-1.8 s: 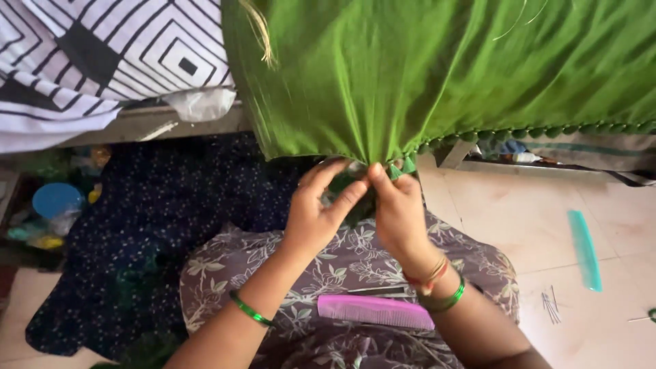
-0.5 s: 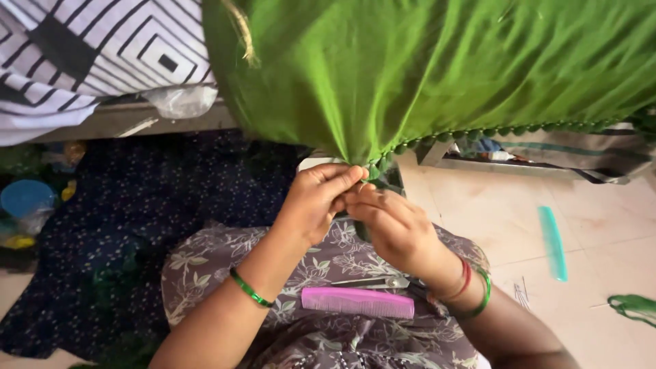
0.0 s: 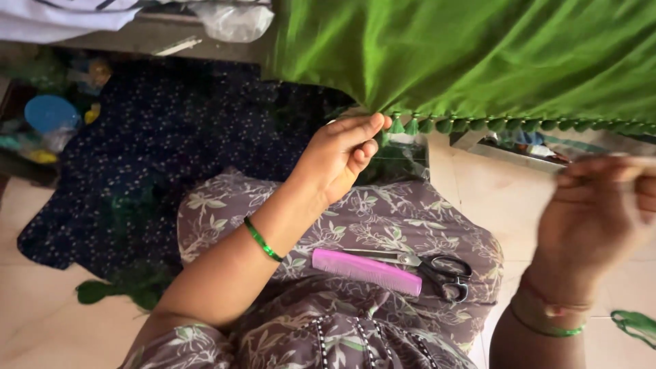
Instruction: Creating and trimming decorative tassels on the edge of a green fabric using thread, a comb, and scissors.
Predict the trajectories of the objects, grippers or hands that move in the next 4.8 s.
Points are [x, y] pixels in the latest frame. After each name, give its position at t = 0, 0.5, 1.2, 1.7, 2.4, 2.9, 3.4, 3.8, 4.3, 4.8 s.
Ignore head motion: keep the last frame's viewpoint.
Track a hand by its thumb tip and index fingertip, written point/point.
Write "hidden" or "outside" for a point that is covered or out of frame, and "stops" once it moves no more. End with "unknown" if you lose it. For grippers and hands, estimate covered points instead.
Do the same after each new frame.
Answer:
green fabric with tassels: [441, 59] [429, 63] [432, 65] [442, 44] [480, 26] [469, 43] [474, 44] [469, 46] [471, 43] [459, 38]
green thread skein with needle: [382, 189] [367, 181] [366, 180] hidden hidden hidden hidden hidden hidden hidden
short gold thread strand: hidden [378, 162] [375, 160] [406, 131] [379, 109] [391, 129] [390, 127] [389, 126] [392, 122] [395, 119]
left hand: [374, 118]/[382, 122] [391, 132]/[399, 136] [388, 127]/[392, 133] [394, 140]/[394, 147] [371, 122]/[373, 106] [382, 136]/[388, 129] [382, 136]/[380, 127] [380, 141]/[380, 132] [376, 136]/[372, 128] [385, 132]/[382, 123]
right hand: [618, 172]/[612, 182] [392, 178]/[402, 162] [385, 180]/[397, 155] [421, 116]/[422, 111] [381, 89]/[378, 89] [401, 134]/[401, 118] [400, 122]/[384, 116] [399, 114]/[399, 104] [401, 128]/[389, 123] [405, 114]/[409, 101]

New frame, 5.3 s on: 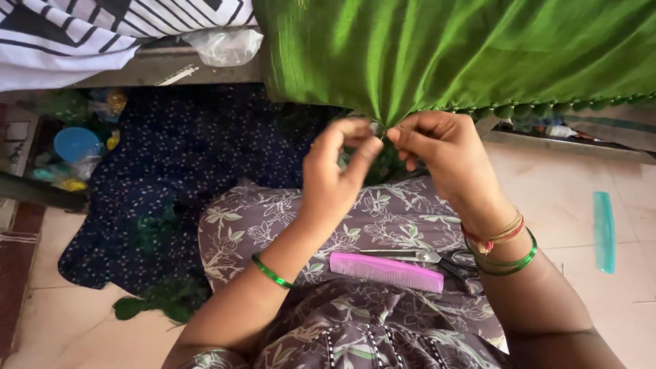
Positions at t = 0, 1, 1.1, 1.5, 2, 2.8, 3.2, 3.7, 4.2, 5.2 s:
short gold thread strand: [383, 133] [393, 150] [394, 150] [388, 137] [374, 137] [400, 139] [386, 161] [394, 142] [382, 143] [406, 132]
left hand: [379, 143]/[369, 137] [387, 156]/[384, 149] [385, 155]/[386, 147] [382, 156]/[379, 151] [374, 152]/[369, 150] [381, 171]/[378, 167] [389, 175]/[382, 164] [374, 149]/[384, 136] [360, 141]/[358, 133] [396, 139]/[400, 132]
right hand: [395, 134]/[393, 138] [401, 154]/[403, 146] [407, 159]/[401, 152] [412, 136]/[402, 122] [391, 147]/[383, 135] [436, 105]/[437, 108] [394, 163]/[396, 156] [407, 157]/[408, 150] [405, 153]/[405, 149] [424, 130]/[416, 126]

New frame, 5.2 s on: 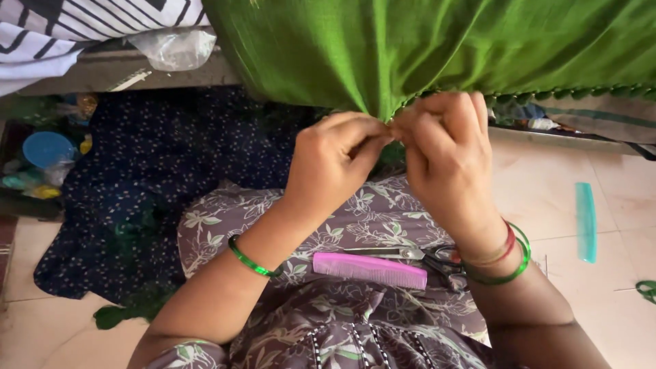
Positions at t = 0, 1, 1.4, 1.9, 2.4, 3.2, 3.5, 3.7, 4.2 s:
black-handled scissors: [420, 255] [420, 255] [420, 255] [420, 255] [420, 255] [458, 264] [482, 285] [464, 232] [434, 196]
green fabric with tassels: [410, 51] [405, 52] [416, 54] [417, 56] [399, 79] [409, 71] [395, 66] [407, 59] [402, 57]
green thread skein with needle: hidden hidden [349, 179] [368, 164] hidden hidden hidden hidden hidden
short gold thread strand: [392, 129] [359, 126] [384, 141] [377, 139] [363, 138] [362, 110] [358, 116] [355, 119] [349, 118]
left hand: [382, 136]/[386, 129] [361, 132]/[351, 127] [372, 143]/[370, 141] [359, 124]/[350, 129] [356, 151]/[359, 150] [359, 128]/[353, 129] [355, 118]/[348, 127] [347, 131]/[342, 137] [337, 131]/[334, 132]
right hand: [410, 126]/[402, 122] [376, 132]/[369, 118] [384, 156]/[384, 135] [401, 135]/[410, 137] [373, 173]/[368, 171] [500, 288]/[497, 270] [498, 312]/[492, 305] [485, 290]/[484, 281] [457, 246]/[465, 240]

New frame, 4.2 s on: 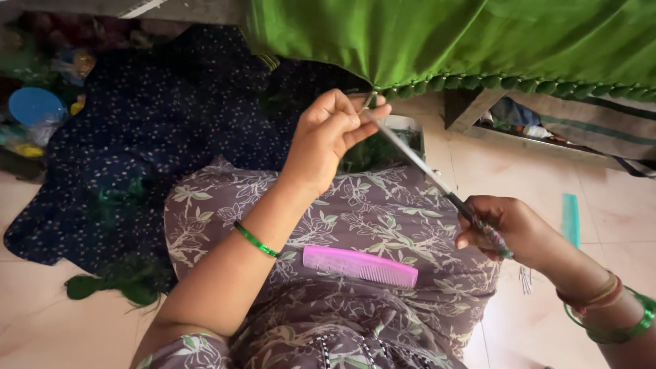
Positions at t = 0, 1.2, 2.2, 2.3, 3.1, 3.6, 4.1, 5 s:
black-handled scissors: [443, 190] [441, 123] [426, 230] [422, 236] [424, 243] stops
green fabric with tassels: [430, 41] [437, 37] [420, 55] [420, 55] [420, 55] [422, 53] [445, 58] [432, 56]
green thread skein with needle: hidden hidden [312, 207] [311, 210] [378, 169] [421, 142] [397, 156] [502, 247]
left hand: [353, 113]/[351, 114] [373, 110]/[383, 112] [304, 211]/[314, 215] [297, 217]/[307, 220] [347, 149]/[345, 132] [346, 109]/[341, 73] [383, 110]/[387, 113] [359, 75]/[371, 93]
right hand: [459, 242]/[467, 236] [456, 187]/[493, 152] [457, 262]/[453, 238] [451, 262]/[444, 242] [429, 132]/[425, 128] [434, 136]/[436, 131] [395, 128]/[389, 125] [453, 237]/[447, 231]

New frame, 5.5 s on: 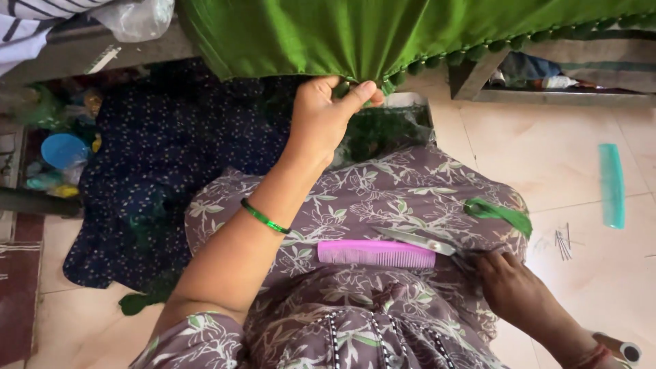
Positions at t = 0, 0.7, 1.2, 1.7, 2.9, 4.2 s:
black-handled scissors: [447, 249] [457, 165] [452, 138] [461, 140] hidden [415, 255]
green fabric with tassels: [390, 33] [389, 32] [385, 31] [388, 25] [377, 83] [377, 83]
left hand: [373, 84]/[376, 82] [348, 87]/[349, 93] [352, 94]/[351, 98] [354, 97]/[354, 100] outside outside
right hand: [483, 282]/[473, 254] [493, 207]/[497, 192] [489, 186]/[503, 164] [494, 191]/[505, 164] unknown

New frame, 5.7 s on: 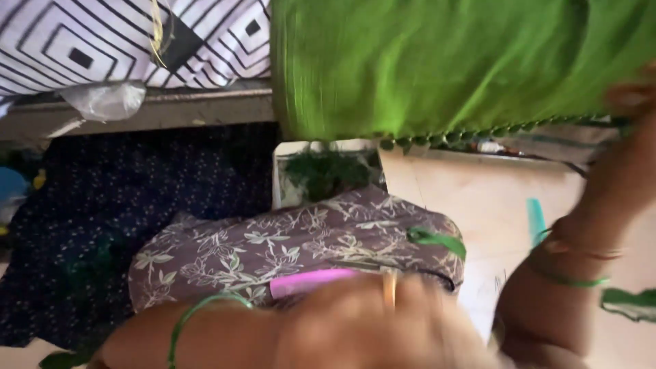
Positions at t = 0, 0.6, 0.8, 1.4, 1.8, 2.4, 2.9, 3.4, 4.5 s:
green fabric with tassels: [441, 67] [441, 67] [441, 67] [441, 67] [441, 67] [333, 125] [314, 136] [323, 108] [329, 120]
green thread skein with needle: [438, 240] [438, 240] [414, 239] [289, 250] [391, 242] [278, 258] [240, 278] [169, 283] [49, 336]
left hand: [430, 274]/[447, 244] [350, 265]/[360, 240] [334, 261]/[345, 234] [373, 248]/[375, 237] [334, 191]/[330, 178] [314, 181]/[332, 188] [313, 205]/[329, 202] [315, 190]/[330, 216] [322, 182]/[344, 199]

